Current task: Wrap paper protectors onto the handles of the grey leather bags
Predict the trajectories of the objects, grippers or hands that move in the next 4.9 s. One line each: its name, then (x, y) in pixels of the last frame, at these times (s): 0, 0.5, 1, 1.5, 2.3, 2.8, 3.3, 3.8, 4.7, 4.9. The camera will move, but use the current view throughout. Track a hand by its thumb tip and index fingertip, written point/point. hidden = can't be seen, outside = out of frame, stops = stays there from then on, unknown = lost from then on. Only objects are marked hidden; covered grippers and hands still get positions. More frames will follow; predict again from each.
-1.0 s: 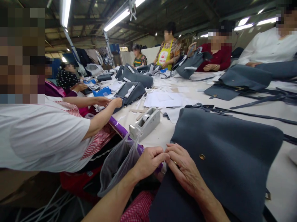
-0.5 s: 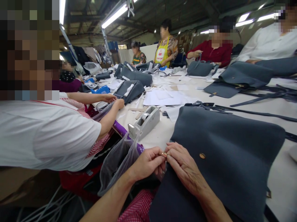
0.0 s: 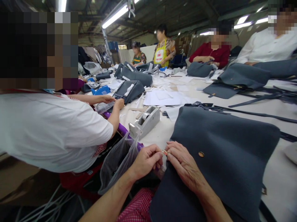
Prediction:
grey leather backpack with gold clasp: (219, 159) (215, 175) (208, 175) (213, 158) (213, 153) (211, 160) (212, 164) stops
left hand: (164, 153)/(160, 160) (133, 190)/(140, 191) (170, 199)/(178, 199) (185, 158)/(181, 161) (228, 170)/(199, 162) (208, 172)/(203, 170) (187, 168)/(205, 174) (213, 188)/(199, 172) (212, 178)/(201, 171) (206, 178)/(200, 173)
right hand: (168, 154)/(165, 160) (167, 155)/(161, 146) unknown

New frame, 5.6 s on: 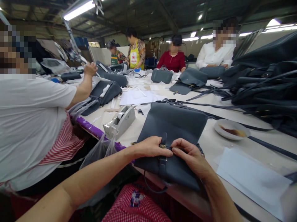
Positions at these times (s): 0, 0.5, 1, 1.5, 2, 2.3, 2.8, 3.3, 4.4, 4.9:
grey leather backpack with gold clasp: (171, 145) (172, 145) (171, 145) (170, 145) (171, 145) (170, 145) (170, 146) (170, 147) (165, 142) (165, 101)
left hand: (172, 154)/(166, 153) (165, 155)/(164, 153) (170, 154)/(164, 152) (164, 152)/(164, 152) (159, 154)/(157, 149) (159, 151)/(158, 153) (151, 138)/(153, 141) (159, 139)/(157, 143) unknown
right hand: (172, 149)/(173, 149) (171, 149)/(172, 150) (172, 149)/(173, 149) (171, 150)/(172, 151) (172, 149)/(173, 149) (172, 150)/(173, 150) (172, 150)/(173, 150) (173, 150)/(175, 151) (178, 168)/(162, 155) (191, 80)/(194, 83)

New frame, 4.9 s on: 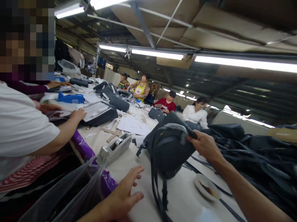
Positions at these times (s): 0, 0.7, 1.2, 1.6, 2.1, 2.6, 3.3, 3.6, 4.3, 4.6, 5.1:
grey leather backpack with gold clasp: (166, 145) (167, 161) (162, 177) (162, 182) (163, 182) (158, 168) (157, 179) (155, 171) (156, 176) (154, 181) (159, 181)
grey leather tag with gold ring: hidden hidden hidden hidden hidden hidden hidden (166, 152) (168, 168) (170, 160) (172, 173)
left hand: (137, 198)/(143, 170) (175, 179)/(171, 145) (152, 156)/(155, 148) (151, 152)/(149, 136) (176, 137)/(171, 135) (166, 137)/(164, 139) (159, 163)/(160, 166) (158, 161)/(159, 163) (162, 143)/(162, 151) (165, 147)/(166, 143) (170, 148)/(174, 148)
right hand: (188, 137)/(189, 141) (191, 147)/(185, 136) (207, 147)/(199, 141) (191, 175)/(187, 164) (193, 178)/(190, 163) (173, 181)/(177, 164) (180, 158)/(176, 156) (171, 156)/(166, 157) (172, 175)/(170, 174) (167, 158)/(168, 154) (172, 170)/(168, 173)

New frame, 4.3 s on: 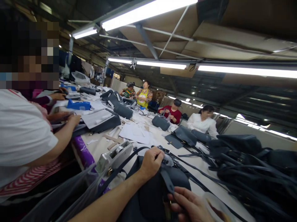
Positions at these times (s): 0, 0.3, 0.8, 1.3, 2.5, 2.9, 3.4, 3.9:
grey leather backpack with gold clasp: (155, 191) (152, 208) (160, 207) (166, 217) stops
grey leather tag with gold ring: (168, 183) (170, 173) (172, 189) (177, 182) (176, 184) (175, 186) (174, 193) (172, 196)
left hand: (163, 153)/(163, 162) (164, 158)/(166, 154) (170, 159)/(175, 160) (174, 179)/(180, 178) (171, 190)/(170, 192) (173, 193)/(170, 193) (174, 207)/(173, 199) (168, 203)/(167, 208)
right hand: (172, 191)/(172, 190) (167, 170)/(168, 167) (172, 185)/(168, 188) (178, 189)/(173, 182) (177, 193)/(179, 182) (176, 190)/(175, 189) (174, 208)/(172, 191) (173, 209)/(175, 196)

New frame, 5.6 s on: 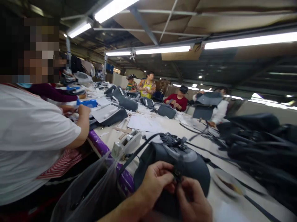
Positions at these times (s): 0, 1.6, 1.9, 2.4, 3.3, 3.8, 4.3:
grey leather tag with gold ring: (177, 176) (182, 183) (178, 183) (178, 187) (174, 189) (175, 173) (177, 191)
left hand: (175, 181)/(173, 170) (184, 171)/(187, 177) (170, 159)/(177, 162) (178, 169)/(174, 161) (183, 158)/(181, 162) (181, 160)/(178, 169) (185, 182)/(184, 187)

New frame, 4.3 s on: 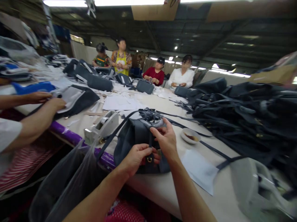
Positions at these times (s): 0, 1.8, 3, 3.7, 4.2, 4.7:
grey leather tag with gold ring: (150, 158) (143, 160) (147, 154) (152, 160) (150, 155) (154, 151)
white tissue paper sheet: (200, 170) (162, 175) (146, 153) (144, 167) (150, 158) (152, 158)
left hand: (156, 149)/(156, 153) (148, 149)/(140, 149) (147, 145)/(148, 150) (147, 137)/(148, 144) (149, 133)/(149, 137) (149, 132)/(149, 136)
right hand: (153, 129)/(163, 119) (163, 164)/(157, 161) (147, 140)/(146, 136) (147, 144)/(148, 136) (159, 162)/(156, 152) (155, 161)/(155, 154)

